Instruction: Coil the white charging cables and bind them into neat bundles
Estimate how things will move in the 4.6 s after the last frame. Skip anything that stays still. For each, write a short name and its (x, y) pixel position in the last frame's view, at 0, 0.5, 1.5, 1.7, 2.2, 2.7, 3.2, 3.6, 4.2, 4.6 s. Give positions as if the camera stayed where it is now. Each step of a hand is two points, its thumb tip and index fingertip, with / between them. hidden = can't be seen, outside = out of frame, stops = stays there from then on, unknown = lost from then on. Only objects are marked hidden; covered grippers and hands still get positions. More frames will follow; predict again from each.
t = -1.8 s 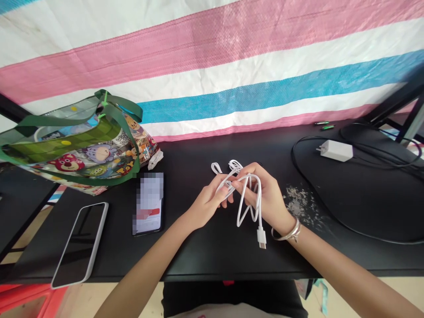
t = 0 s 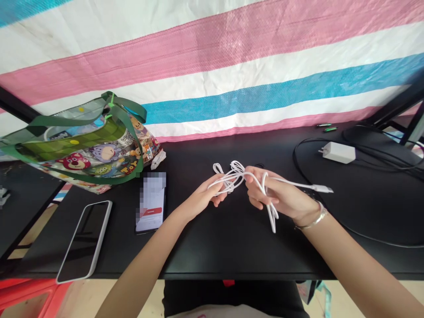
white charging cable: (248, 181) (243, 176) (235, 183) (231, 183) (239, 179) (230, 192) (235, 188) (237, 187) (235, 188) (232, 192)
left hand: (229, 179)/(238, 181) (216, 167)/(227, 174) (199, 160)/(208, 163) (202, 162)/(213, 167) (216, 168)/(224, 173) (201, 160)/(212, 166) (220, 173)/(227, 176) (229, 182)/(234, 180) (226, 183)/(230, 181) (223, 180)/(228, 180)
right hand: (251, 173)/(249, 186) (247, 164)/(244, 174) (251, 167)/(245, 169) (230, 191)/(232, 188) (233, 182)/(242, 176) (253, 171)/(229, 190) (231, 190)/(228, 195) (233, 178)/(240, 186) (234, 182)/(236, 178) (230, 199)/(237, 209)

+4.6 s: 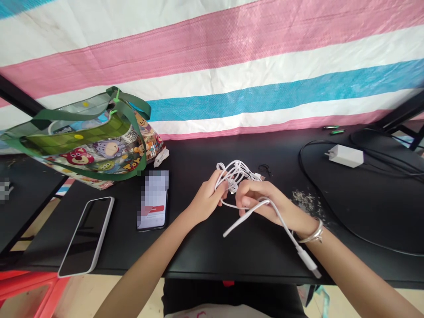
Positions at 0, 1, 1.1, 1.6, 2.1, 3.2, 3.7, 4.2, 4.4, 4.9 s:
white charging cable: (237, 193) (242, 190) (241, 190) (240, 196) (242, 189) (243, 186) (244, 184) (241, 187) (244, 183) (244, 170)
left hand: (228, 180)/(233, 180) (236, 188)/(238, 202) (236, 188)/(237, 202) (245, 196)/(234, 211) (232, 189)/(240, 198) (236, 182)/(236, 200) (230, 182)/(236, 193) (234, 180)/(239, 187) (228, 173)/(232, 178) (203, 158)/(212, 166)
right hand: (237, 200)/(243, 210) (257, 174)/(245, 191) (257, 173)/(245, 192) (247, 196)/(243, 205) (247, 182)/(240, 189) (254, 171)/(248, 183) (255, 175)/(244, 185) (246, 180)/(239, 190) (257, 172)/(245, 182) (296, 146)/(285, 160)

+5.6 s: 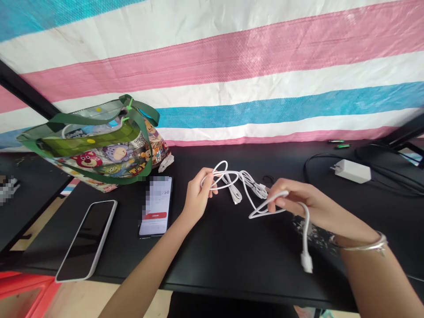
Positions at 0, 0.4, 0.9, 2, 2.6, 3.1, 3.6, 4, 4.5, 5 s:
white charging cable: (246, 189) (241, 186) (239, 187) (241, 188) (239, 190) (237, 190) (240, 189) (239, 188) (232, 181) (236, 192)
left hand: (215, 171)/(218, 179) (214, 176)/(218, 180) (223, 184)/(229, 183) (230, 188)/(238, 192) (228, 189)/(231, 191) (223, 186)/(228, 188) (228, 188)/(237, 185) (220, 183)/(233, 180) (208, 173)/(218, 170) (218, 180)/(228, 175)
right hand: (273, 198)/(270, 204) (285, 222)/(271, 216) (243, 186)/(242, 190) (246, 181)/(240, 183) (248, 182)/(241, 187) (245, 183)/(242, 190) (247, 180)/(241, 187) (243, 182)/(237, 182) (242, 190)/(235, 186) (240, 189)/(239, 196)

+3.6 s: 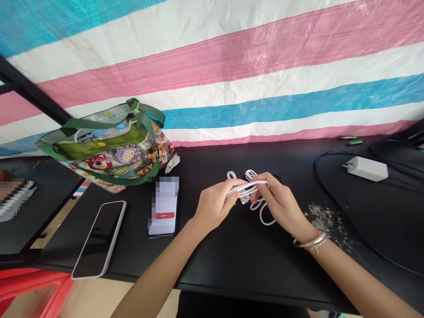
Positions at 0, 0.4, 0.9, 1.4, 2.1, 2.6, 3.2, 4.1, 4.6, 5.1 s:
white charging cable: (248, 189) (247, 188) (239, 180) (244, 192) (244, 193) (244, 191) (247, 195) (255, 193) (257, 193) (259, 191)
left hand: (236, 188)/(245, 185) (227, 183)/(241, 179) (215, 173)/(224, 170) (225, 179)/(235, 175) (233, 184)/(245, 179) (231, 182)/(242, 176) (238, 184)/(249, 183) (233, 185)/(242, 184) (238, 191)/(257, 203) (253, 202)/(258, 205)
right hand: (256, 180)/(249, 187) (251, 182)/(244, 182) (251, 190)/(243, 186) (249, 189)/(247, 196) (250, 187)/(251, 194) (252, 184)/(256, 183) (256, 179)/(252, 182) (264, 173)/(259, 180) (265, 172)/(260, 179) (267, 170)/(262, 177)

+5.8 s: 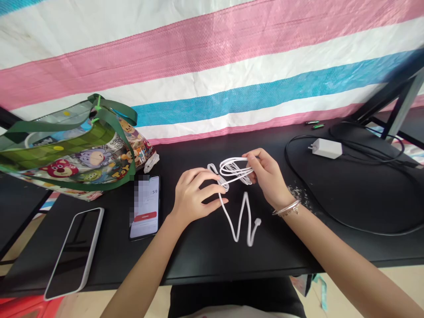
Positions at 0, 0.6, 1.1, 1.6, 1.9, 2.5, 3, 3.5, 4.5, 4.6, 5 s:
white charging cable: (235, 178) (231, 188) (228, 189) (227, 191) (226, 191) (215, 180) (210, 176) (219, 176) (220, 180) stops
left hand: (229, 193)/(222, 194) (220, 184)/(212, 195) (211, 178)/(223, 172) (213, 182)/(222, 185) (213, 182)/(221, 185) (198, 174)/(209, 177) (192, 169)/(204, 174) (198, 174)/(207, 175) (201, 175)/(213, 173) (202, 175)/(214, 173) (214, 182)/(218, 173)
right hand: (243, 151)/(243, 160) (229, 165)/(231, 173) (227, 171)/(227, 178) (225, 173)/(225, 181) (224, 173)/(226, 181) (226, 172)/(216, 181) (215, 188)/(218, 187) (224, 172)/(228, 187) (220, 179)/(217, 171) (221, 177)/(218, 173) (229, 172)/(224, 172)

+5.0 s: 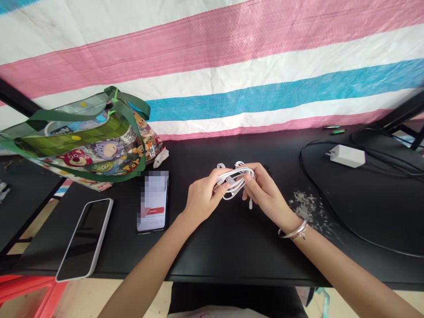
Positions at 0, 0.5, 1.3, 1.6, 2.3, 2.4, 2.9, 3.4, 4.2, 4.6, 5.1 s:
white charging cable: (234, 180) (235, 179) (234, 180) (233, 180) (233, 178) (234, 178) (240, 179) (238, 177) (232, 174) (226, 171) (236, 177)
left hand: (226, 182)/(230, 172) (232, 187)/(231, 172) (230, 186)/(232, 174) (230, 186)/(233, 173) (228, 180)/(233, 175) (230, 181)/(235, 174) (235, 177)/(237, 187) (227, 176)/(231, 181) (219, 166)/(221, 178) (212, 164)/(215, 173) (216, 172)/(220, 179)
right hand: (244, 173)/(237, 172) (245, 171)/(237, 171) (250, 168)/(238, 171) (247, 167)/(238, 171) (250, 164)/(241, 169) (251, 163)/(241, 167) (256, 163)/(244, 167) (255, 162)/(245, 167) (249, 166)/(246, 170) (238, 177)/(239, 181) (246, 168)/(245, 175)

